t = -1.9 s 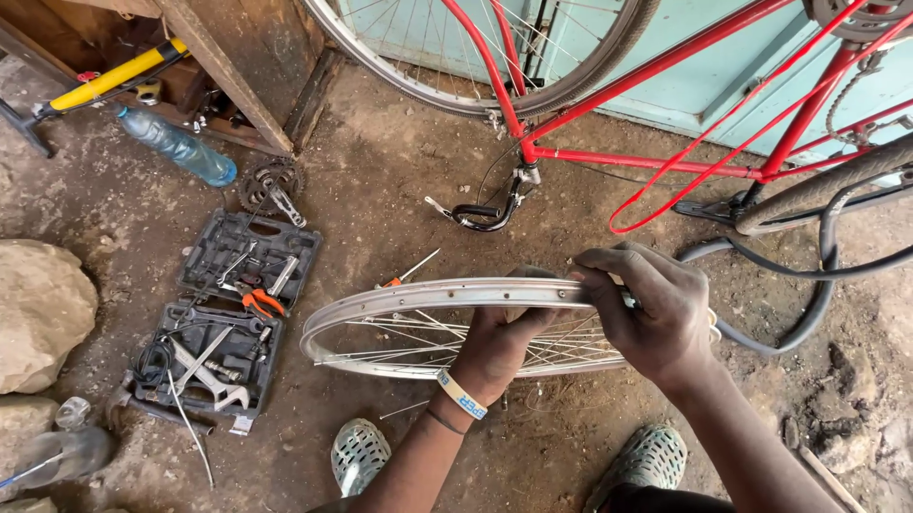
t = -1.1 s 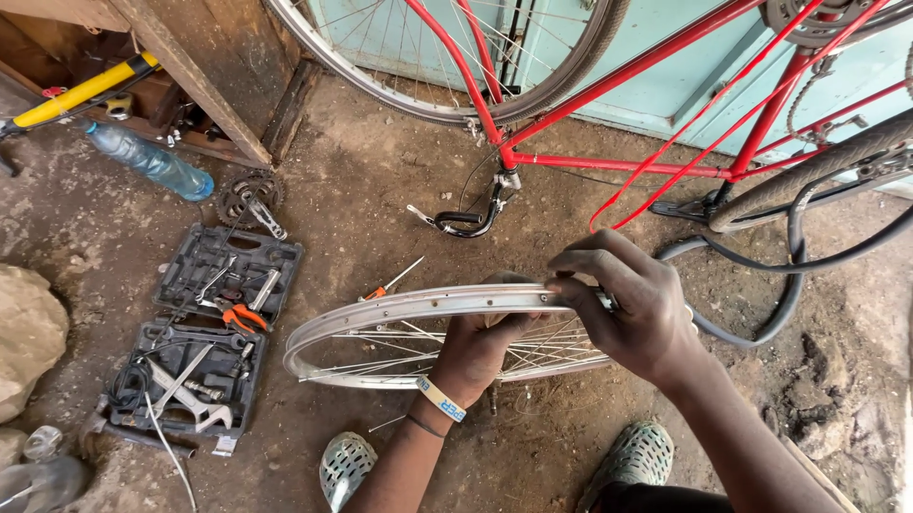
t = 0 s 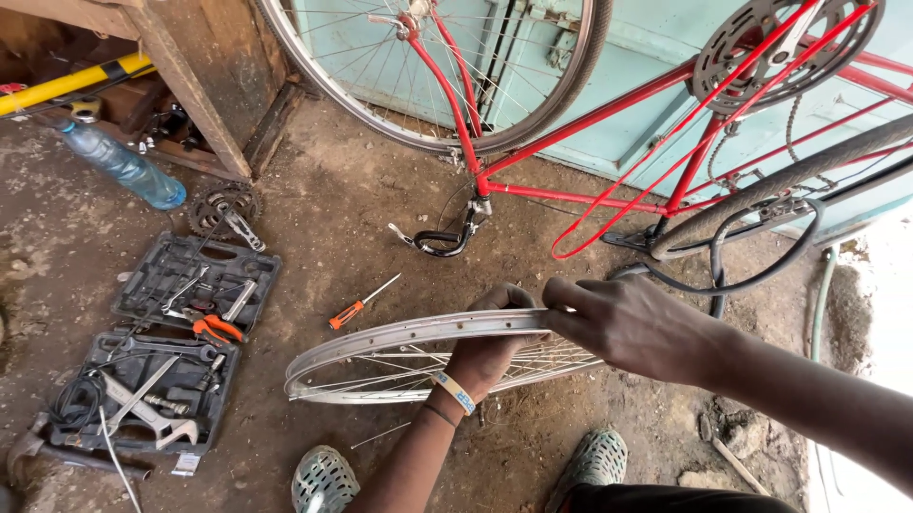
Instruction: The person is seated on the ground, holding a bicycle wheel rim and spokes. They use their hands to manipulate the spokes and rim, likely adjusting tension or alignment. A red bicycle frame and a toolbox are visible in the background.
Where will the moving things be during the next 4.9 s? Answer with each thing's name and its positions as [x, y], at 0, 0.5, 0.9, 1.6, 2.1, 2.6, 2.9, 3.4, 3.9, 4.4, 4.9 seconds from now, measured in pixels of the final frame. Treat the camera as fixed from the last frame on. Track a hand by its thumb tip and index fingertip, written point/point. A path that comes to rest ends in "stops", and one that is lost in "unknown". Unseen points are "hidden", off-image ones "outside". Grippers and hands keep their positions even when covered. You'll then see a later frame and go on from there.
silver spoked bicycle wheel without tire: [464, 353] [465, 353] [465, 351] [471, 350] [467, 348] [471, 351] [481, 344] stops
left hand: [551, 324]/[534, 307] [546, 325]/[531, 308] [548, 322]/[530, 305] [553, 324]/[546, 308] [540, 320]/[517, 304] [552, 318]/[546, 307] [555, 331]/[560, 334] [563, 338]/[562, 326] [563, 336]/[566, 320] [560, 334]/[564, 325] [548, 334]/[563, 325]
right hand: [577, 313]/[554, 325] [578, 310]/[555, 320] [579, 310]/[558, 321] [576, 311]/[565, 323] [566, 311]/[556, 318] [580, 307]/[568, 313] [580, 333]/[571, 325] [576, 338]/[572, 330] [569, 334]/[586, 353] [557, 343]/[591, 359] [563, 343]/[578, 339]

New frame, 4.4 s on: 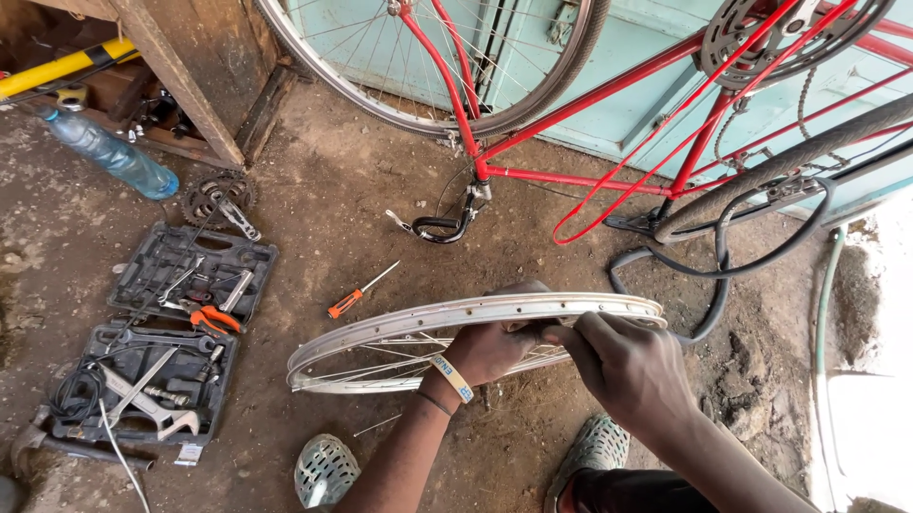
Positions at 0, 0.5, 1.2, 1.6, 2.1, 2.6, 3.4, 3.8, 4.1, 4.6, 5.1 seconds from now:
silver spoked bicycle wheel without tire: [475, 342] [476, 342] [472, 340] [472, 340] [472, 337] [476, 339] [485, 319] [488, 318] [487, 319] [512, 339] [489, 320]
left hand: [558, 325]/[562, 316] [546, 326]/[561, 316] [559, 328]/[558, 295] [561, 324]/[553, 292] [545, 323]/[549, 291] [549, 322]/[551, 302] [560, 314]/[566, 316] [543, 318]/[550, 313] [543, 315]/[551, 317] [553, 306]/[555, 312] [559, 308]/[556, 319]
right hand: [554, 335]/[590, 351] [561, 336]/[576, 331] [561, 322]/[581, 335] [555, 318]/[588, 343] [553, 324]/[564, 320] [551, 332]/[585, 343] [600, 285]/[602, 286] [592, 292]/[581, 287] [585, 298]/[575, 291] [565, 289]/[574, 287] [571, 300]/[561, 300]

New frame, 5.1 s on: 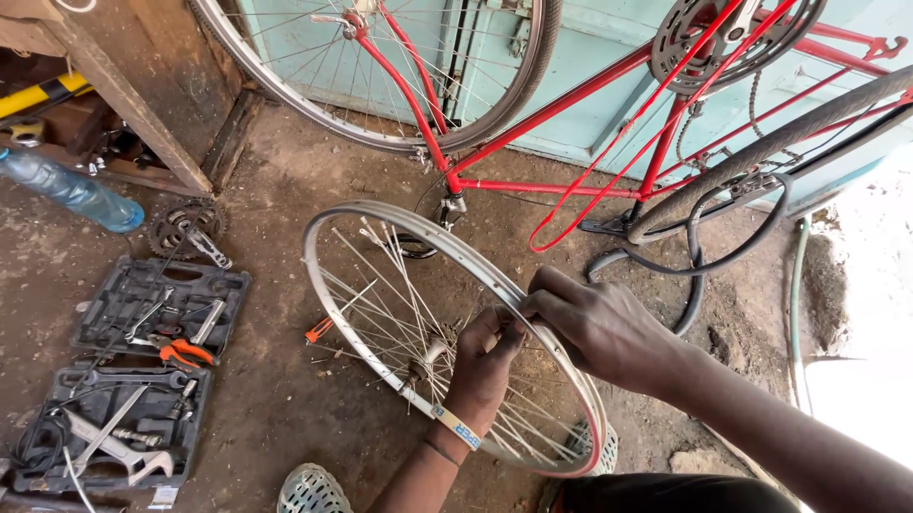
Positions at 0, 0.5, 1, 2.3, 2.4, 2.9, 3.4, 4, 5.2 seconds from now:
silver spoked bicycle wheel without tire: [454, 339] [474, 357] [463, 357] [458, 352] [462, 350] [466, 353] [461, 350] [475, 339] [418, 317]
left hand: [524, 321]/[522, 332] [511, 318]/[505, 296] [511, 316]/[519, 324] [518, 322]/[512, 301] [513, 322]/[516, 309] [524, 327]/[511, 309] [518, 328]/[517, 323] [507, 313]/[494, 301] [431, 275]/[419, 261]
right hand: [531, 314]/[522, 314] [504, 297]/[496, 311] [546, 296]/[497, 310] [512, 305]/[505, 315] [518, 303]/[506, 310] [516, 312]/[507, 319] [525, 371]/[507, 374] outside [421, 402]/[429, 398]

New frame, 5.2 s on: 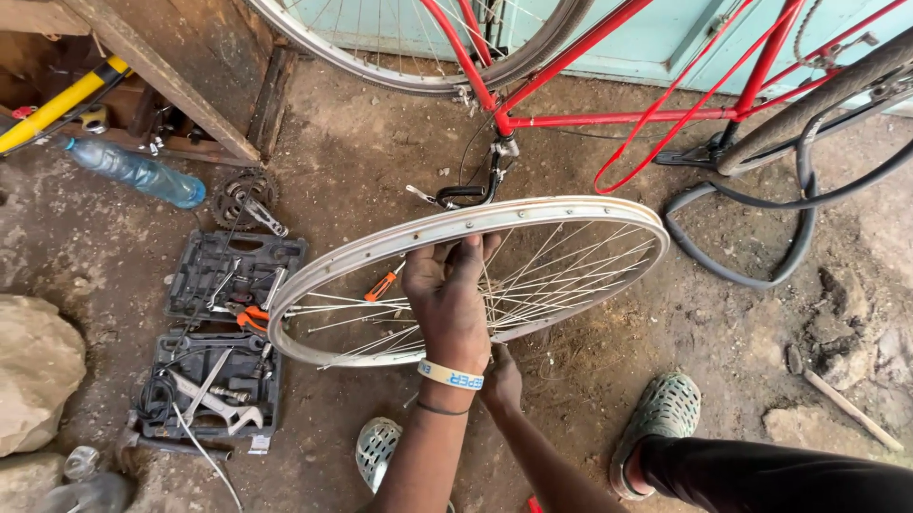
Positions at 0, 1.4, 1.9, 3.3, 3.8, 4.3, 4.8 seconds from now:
silver spoked bicycle wheel without tire: [468, 282] [468, 265] [472, 277] [509, 300] [498, 301] [489, 303] [488, 302]
left hand: [480, 234]/[465, 219] [442, 223]/[419, 214] [469, 229]/[466, 223] [572, 266]/[576, 251] [556, 274]/[571, 267] [568, 266]/[575, 250] [564, 266]/[567, 247]
right hand: [483, 358]/[490, 353] [428, 394]/[435, 392] [483, 466]/[486, 472] [573, 248]/[556, 262] [567, 248]/[563, 266] [562, 244]/[550, 264] [553, 244]/[547, 270]

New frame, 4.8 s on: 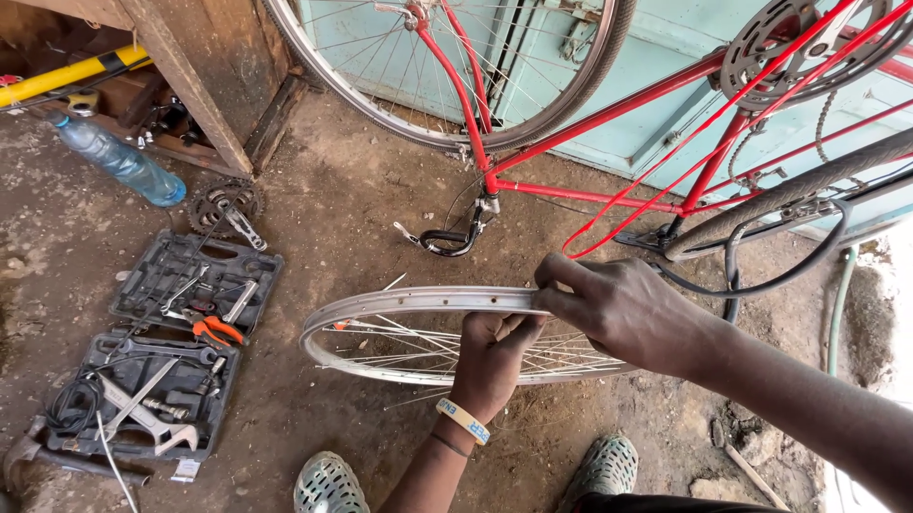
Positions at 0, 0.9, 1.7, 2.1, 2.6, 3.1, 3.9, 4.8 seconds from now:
silver spoked bicycle wheel without tire: [485, 335] [484, 334] [485, 333] [485, 333] [487, 319] [505, 324] [500, 326] [489, 326]
left hand: [550, 313]/[553, 298] [556, 308]/[544, 287] [546, 311]/[544, 297] [542, 305]/[546, 293] [535, 299]/[547, 298] [563, 316]/[570, 309] [564, 318]/[571, 306] [571, 323]/[567, 294]
right hand: [557, 288]/[548, 310] [545, 299]/[547, 313] [567, 292]/[552, 313] [576, 287]/[548, 298] [584, 278]/[578, 277] [584, 302]/[572, 302] [578, 298]/[570, 304] [570, 319]/[572, 328]

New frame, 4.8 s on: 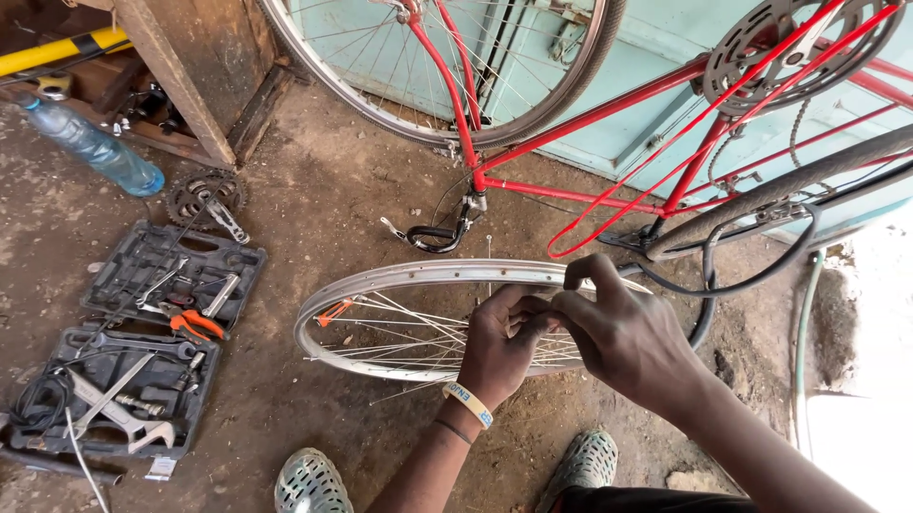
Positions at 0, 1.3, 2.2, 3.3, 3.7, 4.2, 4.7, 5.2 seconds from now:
silver spoked bicycle wheel without tire: [478, 319] [480, 317] [483, 313] [475, 329] [460, 357] [442, 339] stops
left hand: [557, 317]/[554, 289] [546, 320]/[545, 278] [504, 293]/[505, 278] [545, 313]/[556, 315] [549, 312]/[555, 320] [545, 304]/[556, 303] [540, 313]/[529, 306] [541, 320]/[539, 301]
right hand: [557, 312]/[560, 321] [548, 313]/[569, 324] [606, 268]/[603, 271] [597, 289]/[588, 293] [611, 280]/[610, 292] [562, 291]/[564, 298] stops

